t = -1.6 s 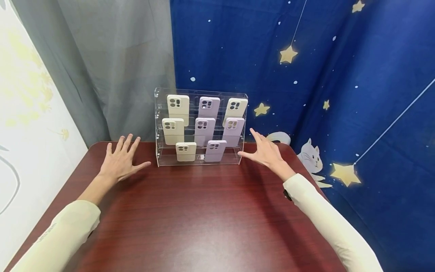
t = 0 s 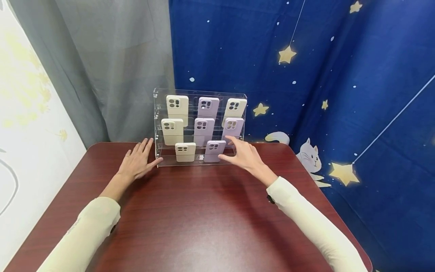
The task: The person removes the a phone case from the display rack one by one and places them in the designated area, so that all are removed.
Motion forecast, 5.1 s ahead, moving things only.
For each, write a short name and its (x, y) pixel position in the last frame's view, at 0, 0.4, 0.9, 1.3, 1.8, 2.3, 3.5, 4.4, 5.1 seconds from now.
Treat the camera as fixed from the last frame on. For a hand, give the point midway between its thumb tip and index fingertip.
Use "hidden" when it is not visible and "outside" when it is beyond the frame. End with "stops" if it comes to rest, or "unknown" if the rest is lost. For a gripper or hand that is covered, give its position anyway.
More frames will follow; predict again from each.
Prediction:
cream phone case: (186, 153) (186, 153) (186, 153) (186, 153) (186, 153) (186, 153) (185, 153) (183, 150) (178, 146)
right hand: (218, 147) (211, 148) (203, 152) (200, 152) (196, 150) (194, 150) (188, 149) (187, 146) (183, 142)

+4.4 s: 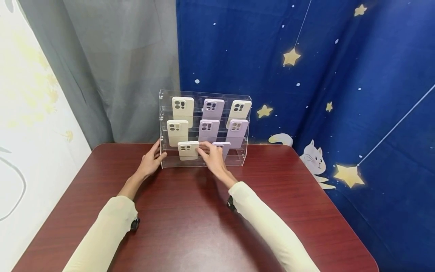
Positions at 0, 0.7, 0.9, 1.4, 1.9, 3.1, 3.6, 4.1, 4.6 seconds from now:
cream phone case: (188, 151) (184, 147) (182, 149) (180, 156) (179, 168) (173, 179) (169, 182) stops
right hand: (192, 147) (189, 143) (187, 144) (185, 148) (184, 158) (177, 164) (174, 168) stops

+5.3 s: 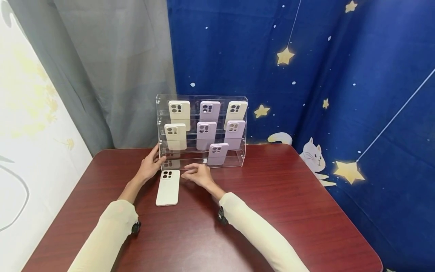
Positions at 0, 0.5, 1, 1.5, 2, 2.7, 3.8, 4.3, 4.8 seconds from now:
right hand: (179, 172) (186, 169) (191, 168) (201, 167) (209, 165) (218, 163) (222, 152) stops

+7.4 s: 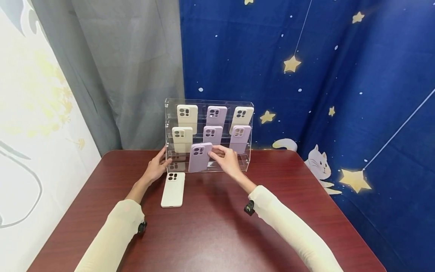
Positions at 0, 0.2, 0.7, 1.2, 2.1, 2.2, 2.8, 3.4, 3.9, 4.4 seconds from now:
lavender phone case: (200, 157) (199, 160) (197, 168) (195, 175) (194, 181) (194, 182) (193, 186) stops
right hand: (205, 150) (204, 152) (202, 159) (199, 163) (198, 167) (198, 168) (197, 173) (197, 176) (198, 176) (199, 171)

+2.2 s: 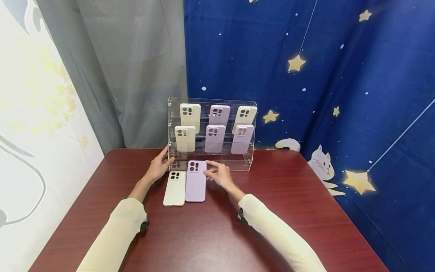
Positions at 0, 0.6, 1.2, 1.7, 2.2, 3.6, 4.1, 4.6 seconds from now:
right hand: (200, 167) (199, 172) (199, 175) (201, 175) (201, 170) (196, 148) (193, 141) (190, 138)

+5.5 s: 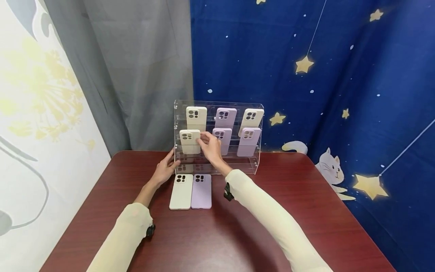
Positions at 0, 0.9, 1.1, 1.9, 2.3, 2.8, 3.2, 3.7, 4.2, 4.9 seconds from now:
cream phone case: (190, 142) (192, 136) (193, 135) (202, 133) (208, 136) (211, 144) (216, 150) (220, 159) (222, 170) (223, 183)
right hand: (193, 136) (196, 131) (197, 130) (206, 127) (213, 129) (217, 133) (222, 136) (225, 146) (227, 157) (227, 168)

